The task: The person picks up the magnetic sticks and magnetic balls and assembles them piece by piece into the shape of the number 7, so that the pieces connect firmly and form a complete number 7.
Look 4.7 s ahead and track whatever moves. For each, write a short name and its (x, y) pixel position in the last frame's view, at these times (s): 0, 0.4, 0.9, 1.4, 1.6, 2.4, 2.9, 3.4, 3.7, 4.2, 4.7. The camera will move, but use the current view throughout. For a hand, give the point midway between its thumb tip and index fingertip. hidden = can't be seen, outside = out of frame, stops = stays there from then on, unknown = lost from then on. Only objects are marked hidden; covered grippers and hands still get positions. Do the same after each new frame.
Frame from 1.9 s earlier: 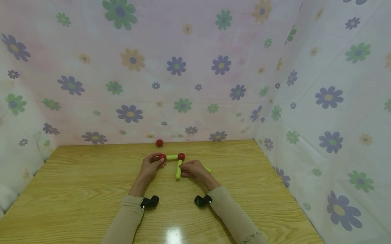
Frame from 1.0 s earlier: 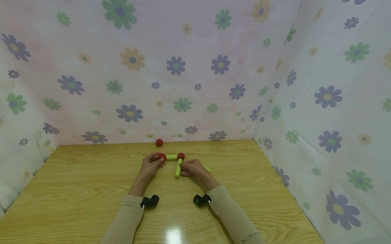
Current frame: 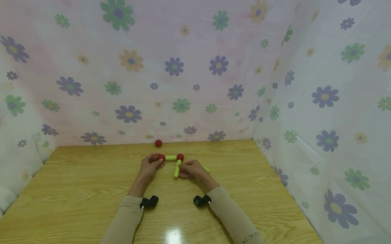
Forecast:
right hand: (181, 168) (182, 169) (182, 171) (186, 170) (194, 163) (206, 161) (207, 167) (206, 170) (206, 171) (206, 172) (203, 172)

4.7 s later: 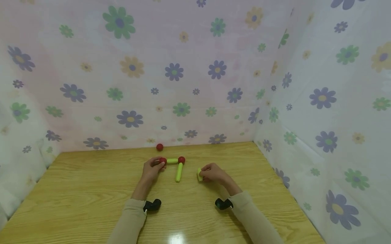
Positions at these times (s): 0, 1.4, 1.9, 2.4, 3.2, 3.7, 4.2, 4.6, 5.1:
yellow-green magnetic stick: (200, 175) (180, 188) stops
right hand: (204, 175) (183, 188) (182, 187) (182, 186) (182, 186) (184, 186) (185, 187) (183, 190) (183, 191)

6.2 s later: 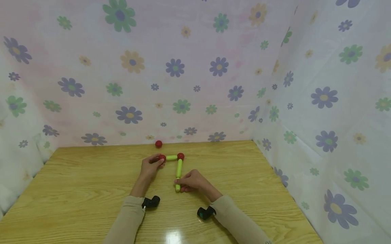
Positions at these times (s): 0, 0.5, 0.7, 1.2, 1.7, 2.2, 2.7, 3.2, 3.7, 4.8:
left hand: (165, 158) (165, 158) (165, 158) (166, 159) (167, 157) (169, 155) (167, 155) (161, 154) (156, 149) (159, 143)
right hand: (179, 185) (179, 184) (180, 183) (180, 182) (182, 180) stops

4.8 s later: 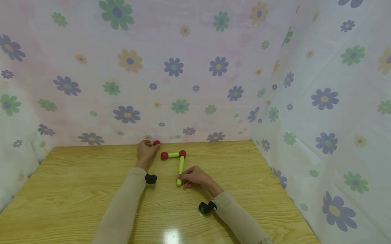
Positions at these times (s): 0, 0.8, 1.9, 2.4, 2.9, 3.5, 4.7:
red magnetic ball: (156, 144) (152, 146) (152, 161) (157, 167) (165, 173) (172, 183) (173, 183)
left hand: (158, 143) (155, 145) (154, 161) (161, 167) (168, 172) (177, 184) (177, 185)

